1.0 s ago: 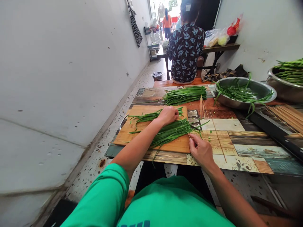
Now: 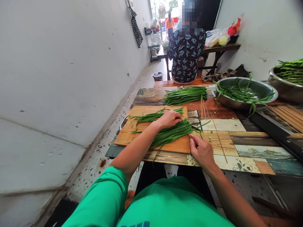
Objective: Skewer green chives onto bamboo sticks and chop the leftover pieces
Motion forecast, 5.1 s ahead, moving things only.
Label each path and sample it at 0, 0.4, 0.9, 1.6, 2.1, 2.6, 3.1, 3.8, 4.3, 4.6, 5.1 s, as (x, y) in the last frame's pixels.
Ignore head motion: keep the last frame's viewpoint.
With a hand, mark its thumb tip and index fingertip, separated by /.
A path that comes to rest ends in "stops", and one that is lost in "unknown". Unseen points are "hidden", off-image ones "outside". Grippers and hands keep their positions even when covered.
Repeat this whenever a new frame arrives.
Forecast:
left hand: (180, 120)/(181, 120) (175, 113)/(176, 114) (177, 116)/(179, 117) (178, 118)/(180, 118) (174, 115)/(177, 116) (175, 114)/(173, 115) (177, 117)/(178, 118) (179, 118)/(181, 118) (179, 115)/(179, 115) stops

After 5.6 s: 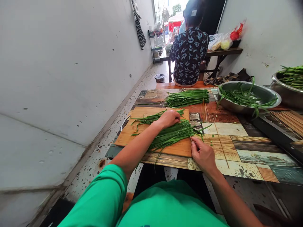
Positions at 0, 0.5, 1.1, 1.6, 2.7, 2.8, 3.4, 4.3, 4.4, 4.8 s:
bamboo skewer of green chives: (173, 134) (173, 135) (173, 134) (174, 134) (174, 134) (174, 134) (167, 119) (180, 82) (179, 96) (162, 141)
left hand: (178, 120)/(179, 121) (178, 120)/(181, 121) (181, 119)/(182, 119) (180, 119)/(181, 119) (181, 121)/(183, 120) (181, 122)/(184, 121) (174, 129)/(164, 107) (161, 128)/(135, 102) (159, 129)/(134, 103) (131, 148)/(138, 132)
right hand: (193, 143)/(189, 138) (193, 143)/(189, 138) (193, 143)/(189, 138) (193, 143)/(189, 138) (193, 143)/(189, 138) (193, 143)/(189, 138) (184, 127)/(179, 122) (213, 96)/(210, 83) unknown

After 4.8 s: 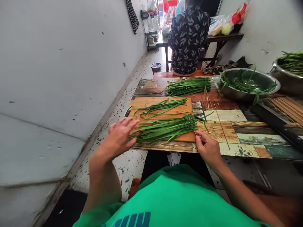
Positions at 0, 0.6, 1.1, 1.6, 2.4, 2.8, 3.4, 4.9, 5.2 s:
bamboo skewer of green chives: (168, 129) (168, 129) (164, 129) (176, 127) (180, 125) stops
left hand: (139, 136)/(144, 120) (193, 131)/(191, 118) (193, 129)/(190, 115) (183, 110)/(183, 108) (185, 111)/(186, 111) stops
right hand: (196, 137)/(193, 133) (199, 138)/(193, 134) (198, 135)/(193, 131) (199, 133)/(195, 128) (201, 133)/(197, 128) stops

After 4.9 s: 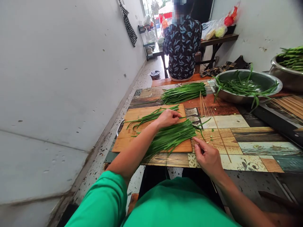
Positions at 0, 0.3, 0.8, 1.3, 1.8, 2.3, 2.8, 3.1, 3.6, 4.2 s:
left hand: (177, 119)/(181, 118) (178, 121)/(182, 120) (179, 123)/(183, 122) (171, 111)/(172, 112) (172, 111)/(172, 111) (179, 119)/(181, 120) (180, 120)/(183, 121) (180, 121)/(184, 121) (174, 109)/(174, 109) (188, 118)/(183, 126)

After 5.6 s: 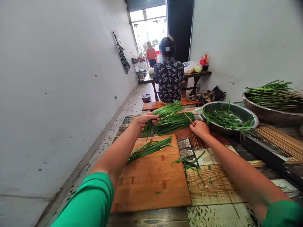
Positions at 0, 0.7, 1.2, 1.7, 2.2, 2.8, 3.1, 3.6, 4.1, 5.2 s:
bamboo skewer of green chives: (165, 113) (141, 115) (158, 118) (174, 122) stops
bamboo skewer of green chives: (176, 123) (172, 80) (161, 120) (148, 164) (154, 175) (161, 171) stops
left hand: (159, 117)/(158, 117) (133, 119)/(132, 119) unknown
right hand: (191, 126)/(192, 128) (187, 81)/(189, 84) unknown

